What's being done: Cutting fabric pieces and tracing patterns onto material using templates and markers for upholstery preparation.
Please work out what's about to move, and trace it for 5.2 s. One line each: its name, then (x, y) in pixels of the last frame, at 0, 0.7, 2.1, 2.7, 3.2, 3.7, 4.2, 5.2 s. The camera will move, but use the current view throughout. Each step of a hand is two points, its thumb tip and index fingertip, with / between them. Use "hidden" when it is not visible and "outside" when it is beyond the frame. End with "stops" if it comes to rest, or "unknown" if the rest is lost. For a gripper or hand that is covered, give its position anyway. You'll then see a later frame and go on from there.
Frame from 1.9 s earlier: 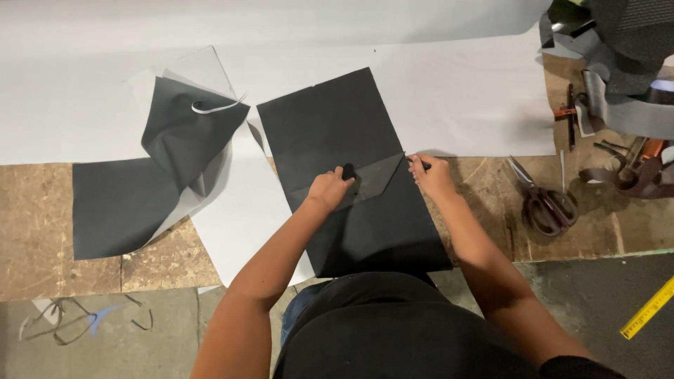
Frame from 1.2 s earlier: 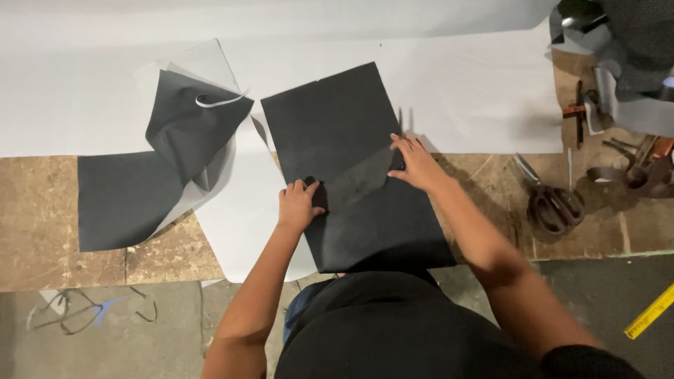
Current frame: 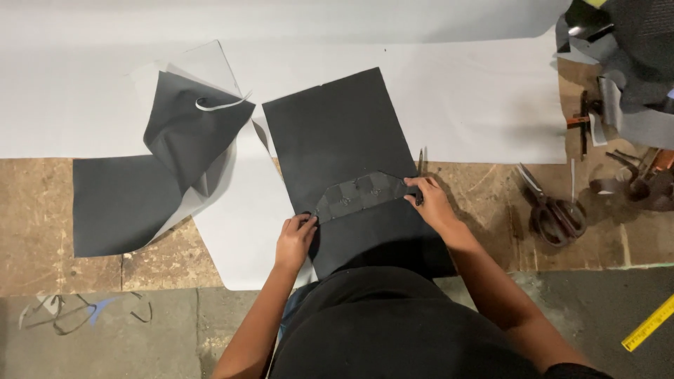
slim marking pen: (420, 165) (419, 162) (419, 160) (421, 162) (420, 162) (420, 158) (304, 201) (395, 160)
left hand: (314, 228)/(316, 218) (314, 224)/(315, 215) (314, 222)/(315, 214) (315, 224)/(315, 217) (319, 221)/(317, 216) (348, 212)/(353, 198) (358, 221)/(357, 210) (355, 218)/(355, 198)
right hand: (406, 197)/(408, 185) (402, 193)/(406, 181) (402, 191)/(408, 182) (404, 191)/(408, 180) (404, 191)/(408, 180) (404, 180)/(404, 170) (297, 200)/(301, 204) (388, 154)/(389, 160)

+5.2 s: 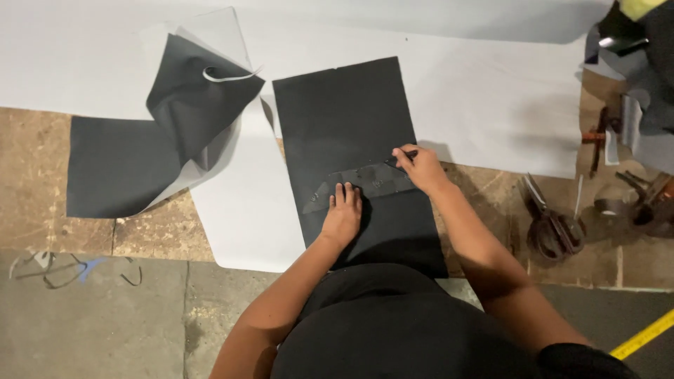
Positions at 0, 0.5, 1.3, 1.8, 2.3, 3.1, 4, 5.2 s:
dark checkered trapezoid template: (359, 182) (371, 180) (366, 222) (365, 218) (365, 216) (364, 215) (364, 214) (369, 211)
slim marking pen: (401, 157) (460, 184) (434, 199) (428, 197) (427, 187) (424, 189) (424, 188) (400, 240)
left hand: (354, 210)/(355, 191) (339, 201)/(336, 178) (315, 235)/(311, 220) (316, 227)/(312, 214) (316, 226)/(312, 212) (315, 224)/(312, 210) (316, 219)/(310, 211) (328, 211)/(348, 208)
right hand: (395, 150)/(395, 157) (448, 183)/(450, 178) (396, 241)/(416, 212) (396, 230)/(414, 202) (396, 228)/(413, 197) (395, 228)/(411, 195) (394, 227)/(410, 196) (390, 239)/(385, 226)

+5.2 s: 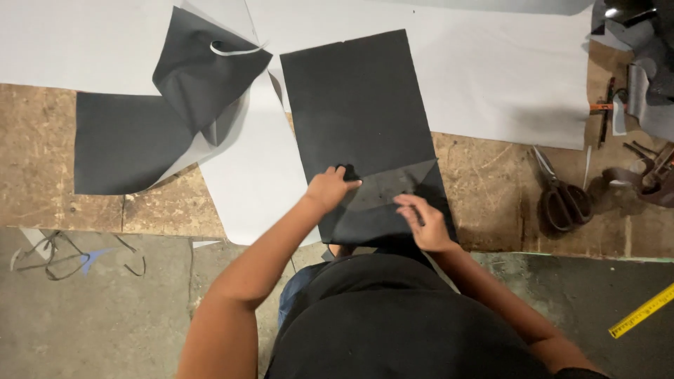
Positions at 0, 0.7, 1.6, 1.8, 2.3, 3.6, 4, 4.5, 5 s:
slim marking pen: (413, 211) (343, 204) (376, 217) (397, 215) (440, 191) (413, 208) (409, 213) (455, 179) (434, 210)
left hand: (338, 188)/(358, 185) (352, 190)/(349, 187) (348, 180)/(377, 181) (348, 184)/(374, 185) (345, 185)/(374, 183) (372, 186)/(376, 186) (376, 188)/(391, 186) stops
right hand: (403, 210)/(398, 198) (341, 205)/(334, 201) (373, 217)/(368, 218) (390, 214)/(386, 214) (428, 192)/(431, 181) (407, 208)/(401, 206) (400, 211)/(396, 211) (450, 173)/(446, 173) (427, 202)/(423, 198)

